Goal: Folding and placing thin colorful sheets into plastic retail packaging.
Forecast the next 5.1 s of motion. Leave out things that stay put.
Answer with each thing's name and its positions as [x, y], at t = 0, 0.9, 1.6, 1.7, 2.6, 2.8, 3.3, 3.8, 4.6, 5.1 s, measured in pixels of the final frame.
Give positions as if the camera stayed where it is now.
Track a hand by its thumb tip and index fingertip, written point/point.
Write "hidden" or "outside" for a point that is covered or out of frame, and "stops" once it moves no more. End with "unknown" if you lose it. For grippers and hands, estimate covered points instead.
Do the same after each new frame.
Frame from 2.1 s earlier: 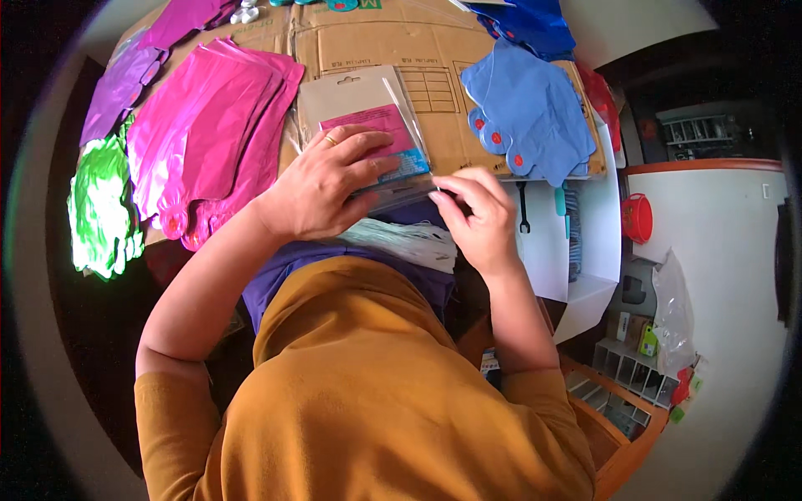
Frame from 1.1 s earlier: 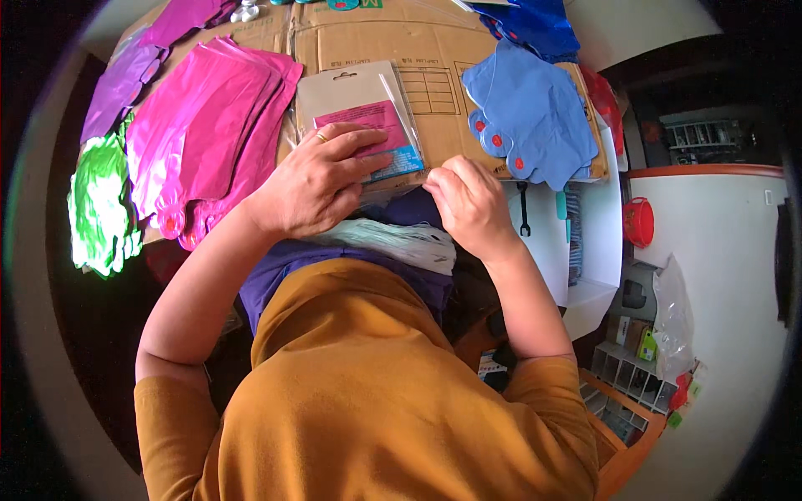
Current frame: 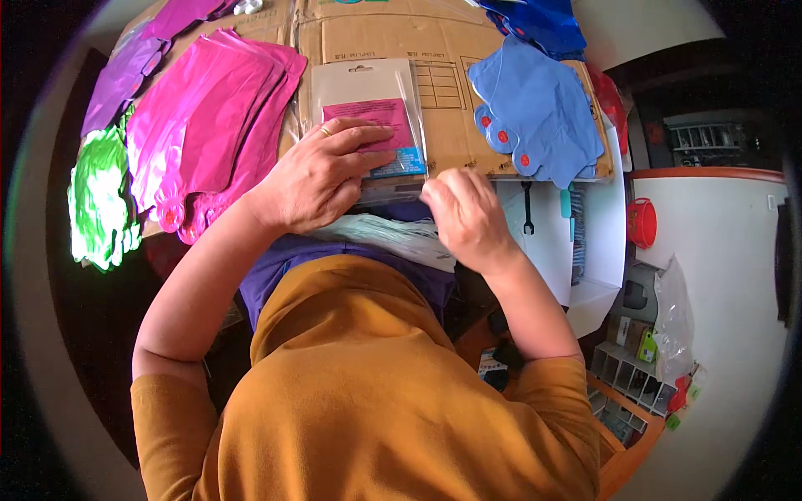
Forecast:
clear retail packet with folded pink sheets: [368, 121] [363, 121] [359, 121] [361, 119] [398, 148] [398, 149] [433, 138] [503, 145] [572, 156] [518, 161]
left hand: [349, 182]/[389, 151] [340, 231]/[358, 177] [326, 178]/[353, 132] [327, 180]/[361, 148] [352, 198]/[350, 184] [351, 195]/[353, 188] [407, 258]/[420, 200] [320, 217]/[321, 215] [318, 194]/[323, 168] [467, 159]/[448, 132]
right hand: [431, 197]/[433, 194] [481, 227]/[477, 189] [414, 158]/[450, 163] [421, 154]/[453, 165] [419, 218]/[407, 206] [430, 231]/[410, 203] [455, 188]/[440, 188] [504, 194]/[493, 192] [567, 212]/[561, 201] [522, 237]/[509, 210]

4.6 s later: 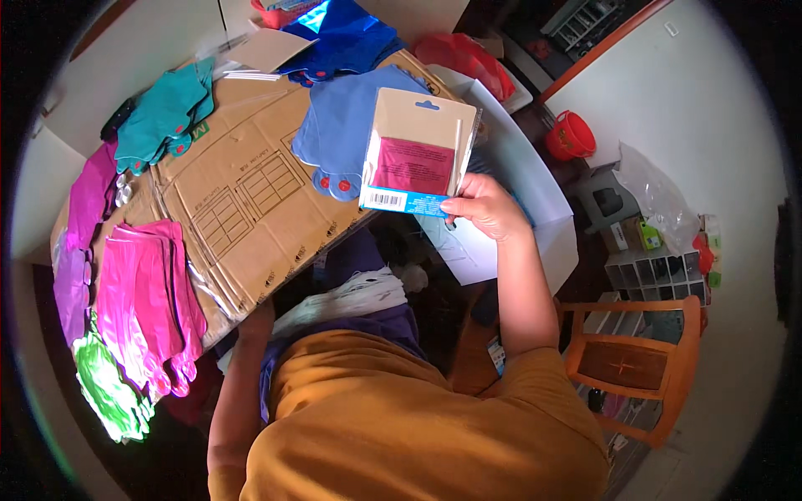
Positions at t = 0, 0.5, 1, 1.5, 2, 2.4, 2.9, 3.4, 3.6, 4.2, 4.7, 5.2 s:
clear retail packet with folded pink sheets: [417, 153] [353, 206] [325, 223] [442, 178] [492, 128] hidden hidden hidden hidden hidden hidden hidden
pink foil sheet: [138, 298] [138, 298] [138, 298] [138, 298] [138, 298] [138, 298] [138, 298] [138, 298] [138, 298] [130, 303] [126, 300] [117, 111]
left hand: [266, 302]/[257, 280] [303, 242]/[291, 222] [281, 223]/[300, 221] [318, 244]/[328, 224] [309, 284]/[314, 275] [310, 296]/[315, 288] [289, 314]/[296, 304] [179, 388]/[176, 381] [162, 389]/[150, 369] [167, 375]/[160, 369] [174, 377]/[159, 356] [167, 365]/[145, 336]
right hand: [444, 204]/[435, 197] [400, 262]/[380, 245] [382, 270]/[362, 255] [464, 209]/[461, 212] [493, 137]/[491, 137] [444, 145]/[457, 141] [504, 148]/[508, 147] [203, 289]/[197, 286] [156, 337]/[147, 330] [170, 360]/[163, 357] [148, 337]/[150, 327] [149, 132]/[127, 144]

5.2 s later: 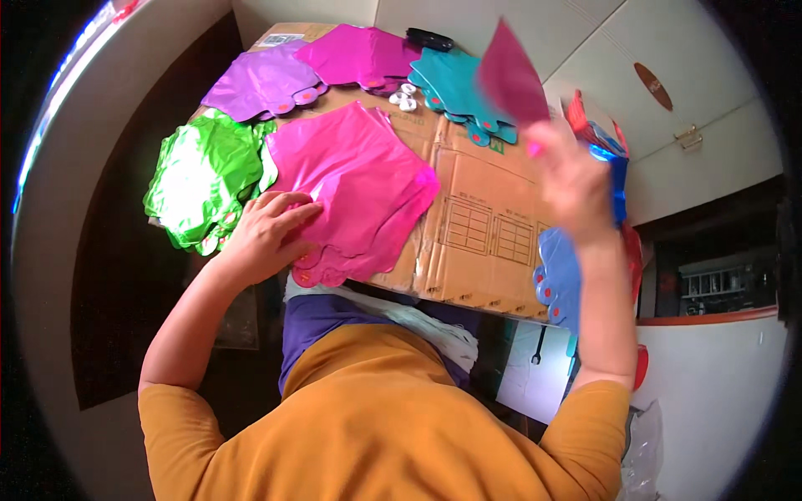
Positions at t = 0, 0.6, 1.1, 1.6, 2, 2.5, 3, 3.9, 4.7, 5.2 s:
pink foil sheet: [511, 78] [473, 208] [464, 228] stops
green foil sheet: [204, 175] [204, 175] [204, 175] [200, 170] [201, 166] [241, 59] [264, 12] [259, 70] outside [363, 36]
light purple foil sheet: [263, 83] [263, 83] [263, 83] [263, 83] [263, 83] [263, 83] [263, 83] [283, 115] outside [349, 73]
left hand: [307, 244]/[318, 206] [215, 249]/[216, 221] [228, 232]/[234, 212] [222, 225]/[221, 221] [211, 198]/[200, 188] [226, 233]/[209, 207] [276, 131]/[281, 114] [281, 106]/[281, 106] [279, 117]/[260, 110] [363, 100]/[377, 86]
right hand: [546, 149]/[529, 131] [468, 289]/[473, 256] [261, 178]/[246, 170] [246, 204]/[240, 197] [227, 203]/[234, 196] [278, 23]/[289, 27] [278, 48]/[266, 46] [297, 98]/[292, 95] outside [378, 64]/[367, 62]

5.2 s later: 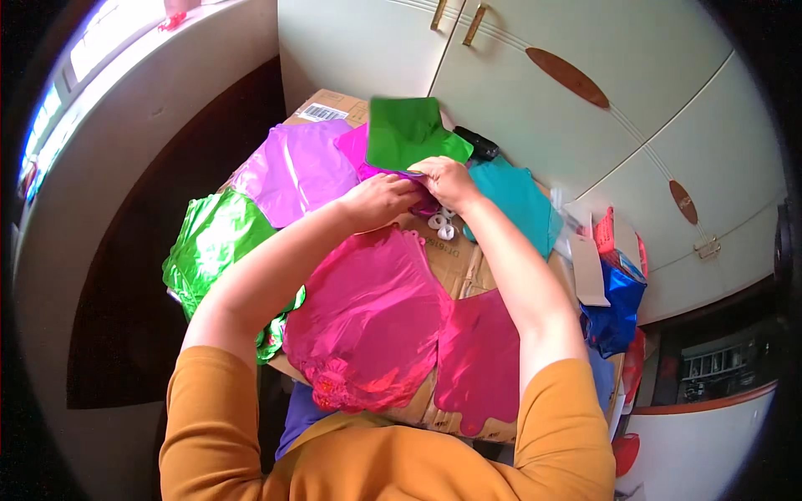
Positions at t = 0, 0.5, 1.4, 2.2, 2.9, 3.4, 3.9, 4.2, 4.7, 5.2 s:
green foil sheet: [411, 133] [412, 137] [487, 85] [509, 190] [523, 192] [517, 183] [574, 239] [602, 272] [636, 320] [661, 292]
light purple foil sheet: [391, 173] [421, 177] [551, 134] hidden hidden hidden hidden hidden [634, 308] [658, 306]
magenta foil sheet: [356, 147] [366, 149] [552, 91] [548, 238] [572, 235] [559, 225] [679, 255] [708, 265] [669, 320] [673, 308]
teal foil sheet: [516, 200] [516, 200] [516, 200] [516, 200] [543, 266] [530, 233] [677, 226] [689, 317] [647, 352] [663, 348]
tan cardboard backing card: [588, 269] [588, 269] [588, 269] [588, 269] [588, 269] [588, 269] [588, 269] [588, 269] [588, 269] [584, 243]
left hand: [402, 213]/[417, 200] [408, 194]/[408, 193] [401, 193]/[389, 177] [500, 253]/[509, 249] [514, 234]/[515, 229] [514, 265]/[524, 256] [519, 266]/[518, 242] [570, 323]/[583, 317] [568, 316]/[583, 309] [566, 265]/[568, 262]
right hand: [422, 173]/[411, 168] [423, 186]/[420, 179] [593, 90]/[598, 97] [522, 233]/[520, 227] [521, 247]/[520, 230] [521, 222]/[529, 211] [713, 228]/[711, 231] [722, 307]/[727, 304] [624, 322]/[625, 319] [647, 326]/[648, 323]

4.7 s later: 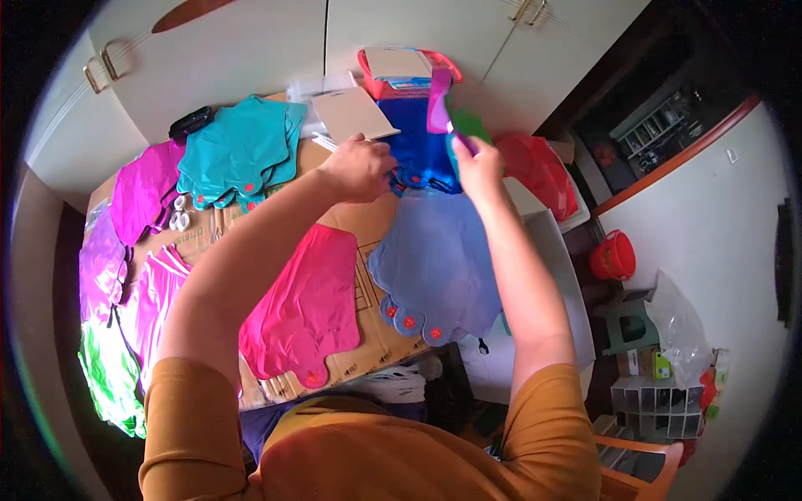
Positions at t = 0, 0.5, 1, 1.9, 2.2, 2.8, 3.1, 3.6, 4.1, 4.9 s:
green foil sheet: [471, 127] [470, 75] [473, 103] [475, 146] [462, 106] [533, 186] [488, 241] [486, 241] [499, 238] hidden
light purple foil sheet: [437, 115] [466, 91] [441, 96] [438, 104] [446, 105] [483, 182] [444, 240] [429, 222] [455, 223] hidden
magenta foil sheet: [441, 85] [443, 71] [434, 80] [443, 90] [447, 108] [459, 163] [420, 218] [414, 216] [431, 213] hidden
teal foil sheet: [452, 150] [474, 130] [465, 148] [469, 133] [470, 129] hidden hidden hidden hidden hidden
dark blue foil sheet: [420, 144] [420, 144] [418, 141] [405, 117] [425, 139] [460, 258] [461, 317] [470, 302] [496, 291] [586, 139]
light blue foil sheet: [439, 263] [439, 263] [439, 263] [439, 263] [439, 263] [439, 263] [439, 263] [445, 323] [411, 264] [569, 185]
tan cardboard backing card: [353, 115] [339, 104] stops
left hand: [378, 183]/[393, 164] [339, 139]/[343, 134] [408, 183]/[413, 176] [429, 156]/[431, 150] [413, 178]/[407, 160] [425, 268]/[437, 251] [413, 338]/[441, 324] [449, 304]/[444, 301] [449, 310]/[458, 296] [437, 310]/[410, 258]
right hand: [454, 139]/[457, 136] [482, 122]/[486, 119] [465, 126]/[470, 122] [428, 159]/[438, 159] [461, 134]/[466, 144] [520, 229]/[524, 226] [483, 282]/[485, 278] [473, 290]/[472, 275] [479, 278]/[482, 264] [573, 145]/[575, 128]

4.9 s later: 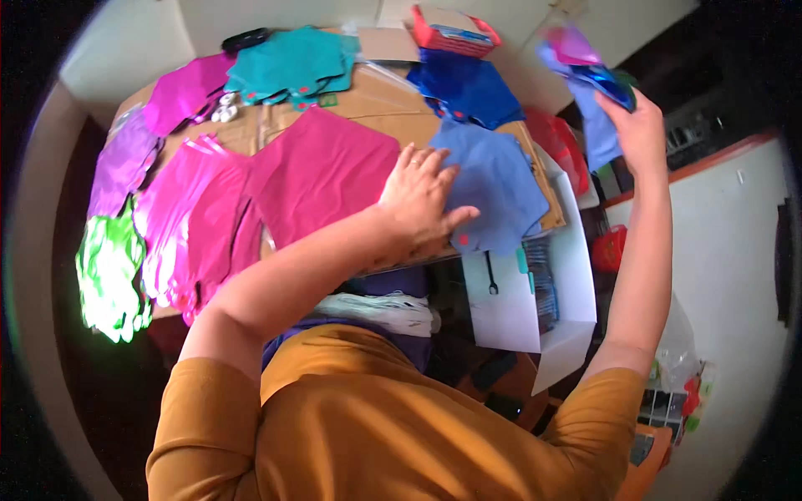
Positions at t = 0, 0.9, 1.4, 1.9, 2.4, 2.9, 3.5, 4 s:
pink foil sheet: [369, 158] [369, 158] [369, 158] [369, 158] hidden hidden hidden [330, 300]
green foil sheet: hidden [324, 147] [321, 156] [319, 165] [316, 174] [314, 177] [307, 186] [291, 209]
light purple foil sheet: hidden [257, 151] [300, 156] [348, 164] [400, 174] [397, 175] [393, 176] [380, 208]
dark blue foil sheet: [608, 85] [317, 188] [333, 134] [348, 67] hidden hidden hidden [316, 256]
light blue foil sheet: [594, 119] [312, 224] [338, 224] [338, 224] hidden hidden hidden [335, 258]
left hand: [475, 210]/[453, 166] [291, 170]/[291, 166] [345, 178]/[275, 115] [285, 31]/outside [241, 137]/[222, 119] [297, 311]/[306, 305] [322, 274]/[348, 281] [292, 277]/[348, 280]
right hand: [598, 93]/[600, 84] [343, 209]/[350, 188] [365, 116]/[380, 96] outside [354, 230]/[349, 227] [349, 245]/[339, 215] [343, 244]/[345, 224] [335, 280]/[325, 243]

